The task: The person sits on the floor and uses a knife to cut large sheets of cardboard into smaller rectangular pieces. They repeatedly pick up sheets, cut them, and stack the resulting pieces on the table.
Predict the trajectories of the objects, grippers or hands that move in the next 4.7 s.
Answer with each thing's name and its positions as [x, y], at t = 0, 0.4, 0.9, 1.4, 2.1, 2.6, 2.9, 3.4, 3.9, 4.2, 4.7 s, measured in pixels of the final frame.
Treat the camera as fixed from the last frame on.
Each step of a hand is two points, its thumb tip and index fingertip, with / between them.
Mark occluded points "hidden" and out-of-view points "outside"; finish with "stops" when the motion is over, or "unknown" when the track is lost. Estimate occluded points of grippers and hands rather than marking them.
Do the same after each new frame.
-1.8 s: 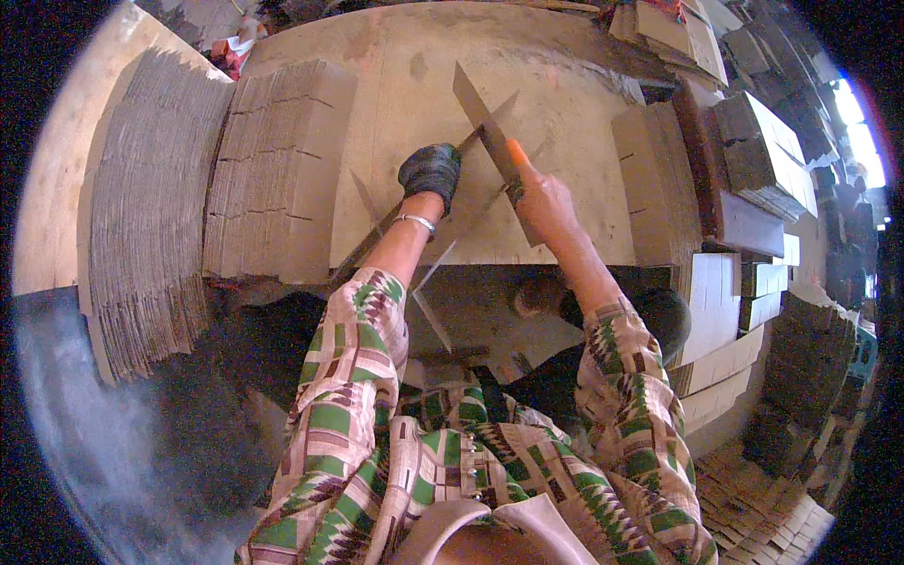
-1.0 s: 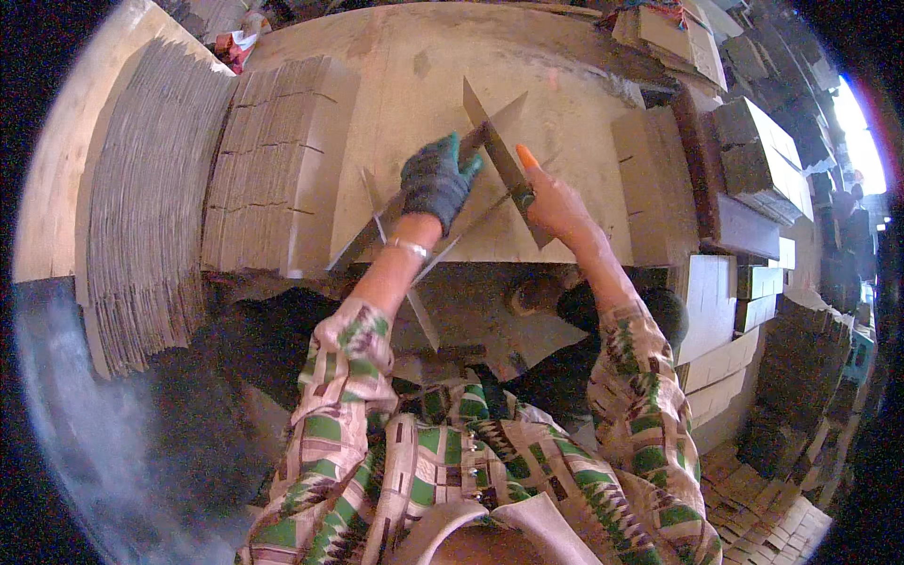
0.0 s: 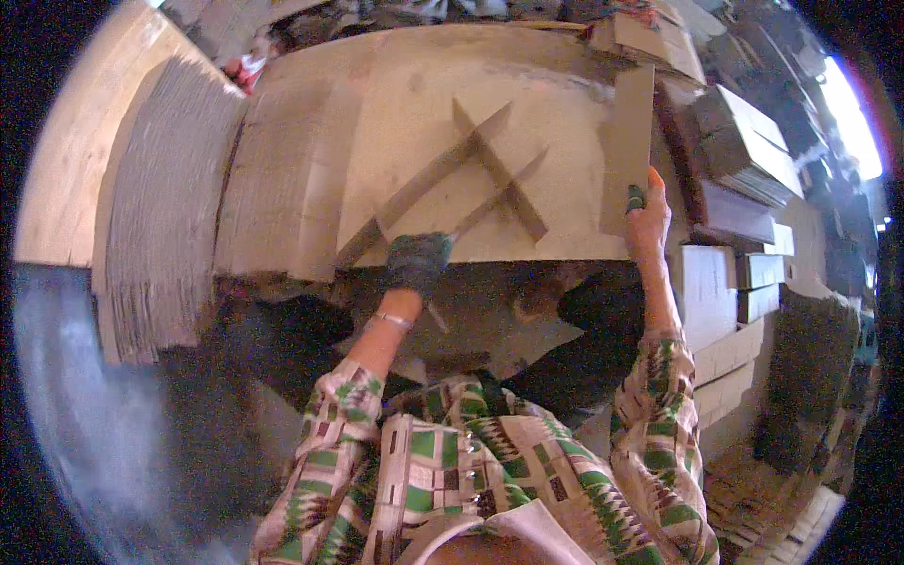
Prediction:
interlocked cardboard divider: [441, 206] [430, 209] [434, 206] [452, 198] [78, 223] [92, 201] stops
short slotted cardboard strip: [630, 148] [453, 171] [454, 190] [478, 208] hidden hidden hidden hidden hidden hidden hidden
long slotted cardboard strip: hidden hidden hidden hidden [324, 189] [324, 189] [317, 174] [487, 171] [498, 184] [505, 180] [498, 195]
short slotted cardboard strip: hidden hidden hidden hidden [644, 173] [644, 173] [660, 177] [427, 166] [434, 187] [437, 189] [436, 176]
long slotted cardboard strip: hidden hidden hidden hidden hidden hidden hidden [323, 179] [323, 179] [323, 179] [323, 159]
left hand: [443, 247]/[439, 246] [454, 244]/[450, 243] [461, 243]/[456, 244] [453, 221]/[429, 210] [93, 201]/[85, 196] [319, 235]/[271, 202] [308, 225]/[294, 217] [434, 240]/[430, 230] [443, 240]/[443, 236] [436, 234]/[412, 210] [317, 215]/[306, 205]
right hand: [641, 206]/[650, 169] [503, 253]/[494, 194] [497, 251]/[480, 199] [508, 224]/[510, 200] [444, 245]/[442, 243] [633, 205]/[648, 175] [677, 215]/[678, 200] [496, 241]/[481, 185] [493, 251]/[469, 202] [503, 252]/[484, 203] [471, 211]/[455, 165]

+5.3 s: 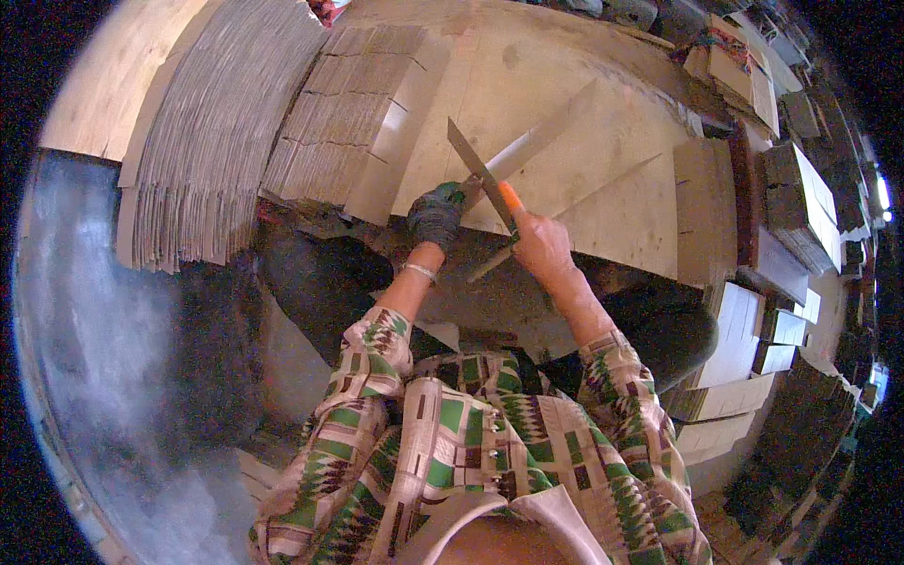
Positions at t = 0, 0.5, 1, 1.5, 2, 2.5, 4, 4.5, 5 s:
long slotted cardboard strip: [572, 209] [577, 212] [546, 210] [548, 189] [527, 190] [531, 205] [527, 212] [528, 217] [543, 215]
short slotted cardboard strip: [489, 186] [510, 218] [468, 244] [471, 228] stops
short slotted cardboard strip: hidden [707, 210] [707, 210] [710, 201] [587, 125] [579, 128] [575, 158] [574, 158] [582, 168]
left hand: [462, 200]/[460, 191] [490, 179]/[465, 153] [467, 181]/[455, 172] [557, 197]/[544, 169] [553, 192]/[544, 187] [532, 146]/[516, 137] [559, 204]/[543, 192] [542, 211]/[535, 214] [527, 238]/[509, 206]
right hand: [522, 231]/[509, 182] [556, 235]/[550, 185] [534, 235]/[523, 198] [721, 239]/[726, 237] [599, 197]/[614, 144] [584, 195]/[600, 153] [595, 197]/[588, 157] [596, 201]/[582, 158] [689, 230]/[705, 210]

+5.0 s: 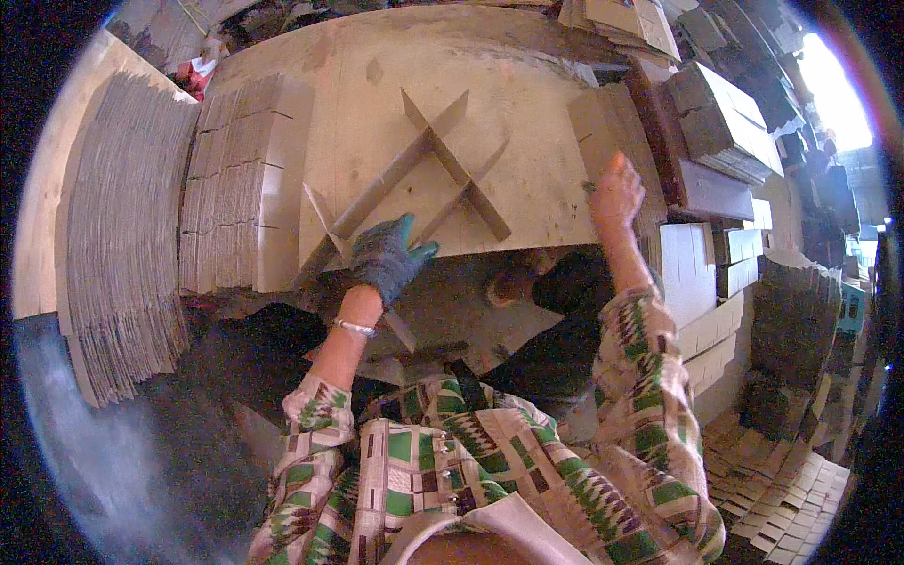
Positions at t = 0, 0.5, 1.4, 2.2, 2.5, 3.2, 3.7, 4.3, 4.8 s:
long slotted cardboard strip: [438, 219] [420, 227] [436, 218] [359, 180] [43, 236] [61, 228] [61, 228] [61, 228] hidden
short slotted cardboard strip: [616, 153] [496, 141] [411, 188] hidden hidden hidden hidden hidden hidden
long slotted cardboard strip: hidden hidden [277, 187] [277, 187] [277, 187] [277, 187] [293, 150] [447, 170] [436, 154]
short slotted cardboard strip: hidden hidden hidden hidden [619, 157] [619, 157] [541, 130] [381, 180] [373, 179]
left hand: [429, 246]/[404, 220] [410, 245]/[405, 245] [431, 239]/[424, 235] [349, 211]/[344, 207] unknown
right hand: [600, 179]/[609, 155] [540, 194]/[540, 144] [453, 240]/[433, 194] [402, 212]/[391, 205] [421, 225]/[418, 218] [636, 201]/[644, 184] [564, 197]/[560, 156] [453, 242]/[419, 192] [442, 242]/[407, 191]

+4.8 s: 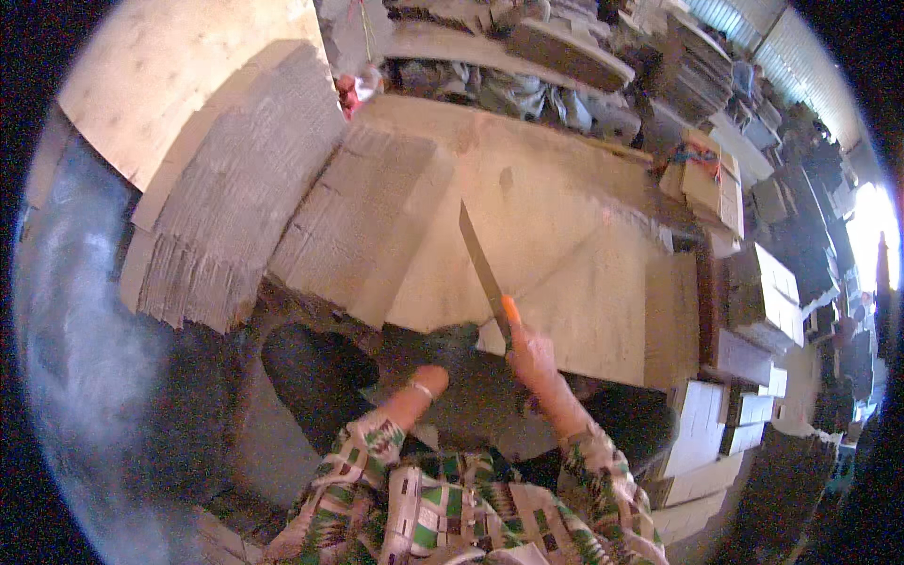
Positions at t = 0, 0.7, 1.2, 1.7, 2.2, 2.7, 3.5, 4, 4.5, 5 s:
long slotted cardboard strip: [544, 277] [545, 296] [529, 298] [541, 299] [534, 317] [514, 341] [523, 317] [521, 303] [525, 316] [525, 316]
short slotted cardboard strip: [486, 275] [485, 278] [484, 283] [487, 275] [476, 301] [497, 341] [470, 328] [479, 317] stops
long slotted cardboard strip: [403, 233] [403, 233] [403, 233] [421, 215] [491, 269] [496, 273] [506, 266] [481, 266] stops
short slotted cardboard strip: hidden hidden hidden hidden [668, 319] [668, 319] [668, 319] [632, 265] [563, 253] [549, 272]
left hand: [474, 337]/[469, 334] [475, 338]/[470, 331] [419, 292]/[380, 245] [387, 272]/[379, 264] [458, 299]/[452, 296] [481, 278]/[458, 250] [488, 292]/[480, 259] [524, 304]/[516, 303] [537, 286]/[530, 275] [506, 257]/[501, 259]
right hand: [518, 348]/[511, 297] [521, 355]/[516, 300] [530, 329]/[532, 281] [509, 301]/[503, 267] [503, 340]/[493, 302] [544, 333]/[539, 305] [659, 344]/[669, 336] [626, 323]/[647, 286] [567, 318]/[582, 276] [562, 318]/[567, 276]

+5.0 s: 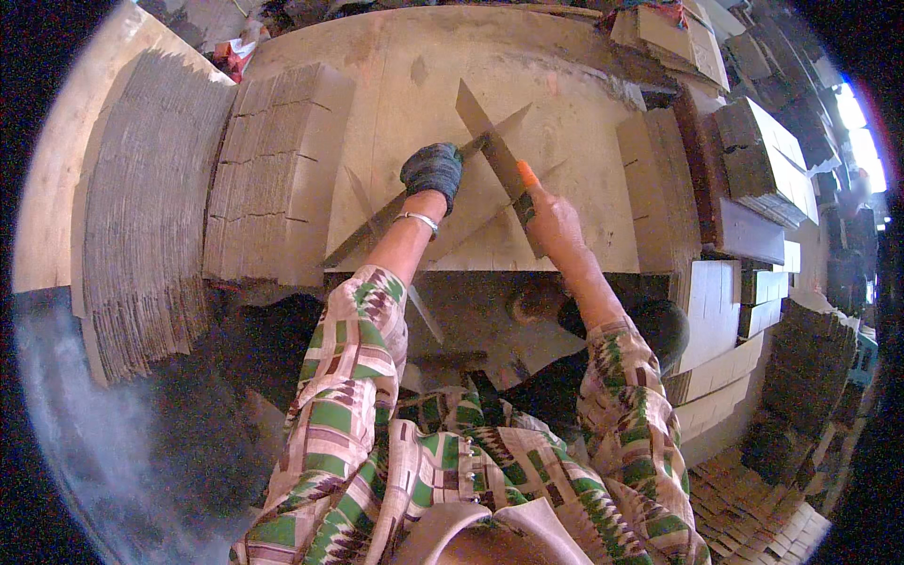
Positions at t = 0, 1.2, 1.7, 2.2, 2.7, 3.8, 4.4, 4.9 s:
long slotted cardboard strip: [477, 229] [490, 213] [482, 215] [471, 228] [472, 227] [407, 196] [88, 225] [79, 244]
short slotted cardboard strip: [654, 184] [603, 124] [663, 144] [472, 152] [468, 170] hidden hidden hidden
left hand: [452, 157]/[449, 160] [457, 241]/[447, 214] [444, 239]/[438, 235] [452, 245]/[452, 241] [453, 243]/[453, 241] [404, 202]/[401, 203] [131, 182]/[110, 182] [323, 233]/[299, 211]
right hand: [533, 210]/[526, 162] [616, 198]/[631, 172] [658, 203]/[676, 170] [515, 232]/[509, 178] [511, 244]/[494, 193] [455, 211]/[454, 187] [660, 197]/[670, 169] [685, 209]/[689, 198]

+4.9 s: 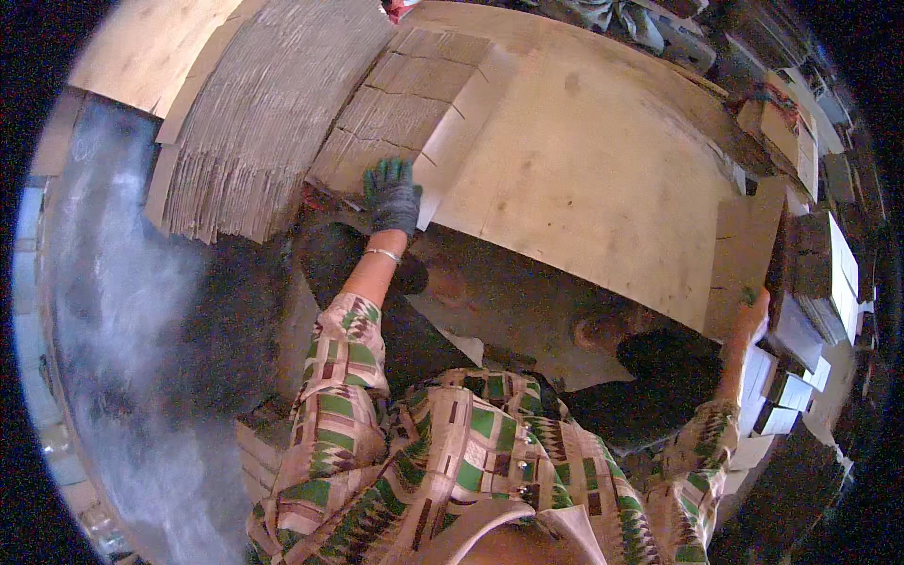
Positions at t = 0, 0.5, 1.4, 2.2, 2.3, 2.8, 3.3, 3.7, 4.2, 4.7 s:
long slotted cardboard strip: [445, 134] [550, 183] [607, 221] [613, 233] [614, 243] [621, 233] [590, 238] [579, 217] [577, 225] [581, 231]
short slotted cardboard strip: [756, 254] [548, 144] [557, 197] [548, 207] [552, 225] [544, 254] [510, 238] [491, 227] stops
long slotted cardboard strip: hidden [460, 132] [460, 132] [572, 180] [575, 187] [568, 189] [575, 189] [557, 179] stops
short slotted cardboard strip: hidden hidden hidden hidden hidden [745, 261] [745, 261] [742, 256] [655, 176] [629, 184]
left hand: [421, 191]/[406, 162] [507, 207]/[508, 199] [440, 189]/[413, 142] [523, 209]/[514, 205] [534, 217]/[522, 209] [551, 197]/[541, 185] [566, 207]/[557, 165] [593, 227]/[585, 217] [593, 224]/[583, 224] [583, 175]/[573, 168]
right hand: [747, 299]/[753, 291] [577, 237]/[593, 180] [587, 236]/[599, 189] [569, 256]/[563, 203] [570, 267]/[559, 213] [598, 263]/[594, 240] [714, 268]/[727, 252] [748, 298]/[757, 287] [656, 252]/[682, 202] [632, 251]/[650, 202]

